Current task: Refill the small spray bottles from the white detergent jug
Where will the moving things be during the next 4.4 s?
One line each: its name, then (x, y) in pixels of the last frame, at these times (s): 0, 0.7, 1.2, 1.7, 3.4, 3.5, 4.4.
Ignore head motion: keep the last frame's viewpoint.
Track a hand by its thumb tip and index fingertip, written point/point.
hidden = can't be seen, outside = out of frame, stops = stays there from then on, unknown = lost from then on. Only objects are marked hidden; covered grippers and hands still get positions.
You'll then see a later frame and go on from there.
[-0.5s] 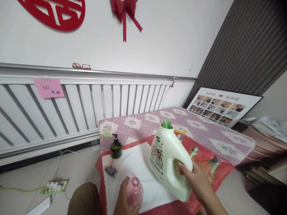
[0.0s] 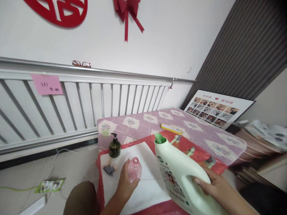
right hand: (192, 175)/(187, 169) (179, 171)/(179, 174) (172, 165)/(176, 168) unknown

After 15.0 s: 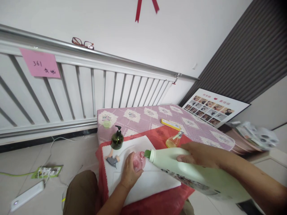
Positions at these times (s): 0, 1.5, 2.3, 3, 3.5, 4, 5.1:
white detergent jug: (194, 173) (194, 174) (194, 174) (194, 174) (195, 175) hidden (160, 143)
left hand: (139, 169)/(133, 152) (139, 169)/(133, 153) (139, 169)/(133, 153) (139, 169)/(133, 153) (139, 169)/(133, 153) (138, 169)/(133, 153) (127, 156)/(124, 147)

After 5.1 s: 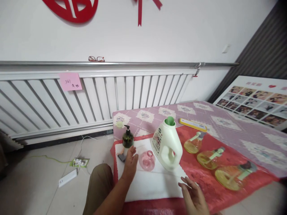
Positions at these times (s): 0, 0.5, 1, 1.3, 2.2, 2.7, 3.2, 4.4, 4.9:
gray and peach spray head: (122, 157) (124, 158) (120, 162) (129, 171) (174, 140) (163, 140) (153, 150) (152, 152) (151, 152)
left hand: (135, 154)/(133, 146) (120, 161)/(126, 157) (117, 169)/(122, 161) (126, 182)/(132, 171) (141, 164)/(138, 151) (150, 162)/(147, 148) stops

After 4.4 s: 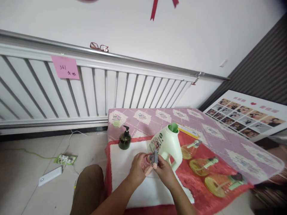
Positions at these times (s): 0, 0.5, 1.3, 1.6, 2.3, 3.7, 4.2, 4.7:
pink translucent bottle: (146, 163) (145, 163) (149, 174) (150, 175) (150, 173) hidden (146, 169) (146, 168)
left hand: (150, 166)/(148, 155) (149, 168)/(147, 155) (149, 164)/(149, 160) (150, 164)/(149, 160) (150, 160)/(150, 158) unknown
right hand: (150, 163)/(149, 157) (149, 161)/(148, 157) (148, 164)/(151, 163) (149, 165)/(153, 163) (153, 164)/(149, 157) (147, 158)/(150, 157) (148, 161)/(150, 157) (148, 161)/(147, 155)

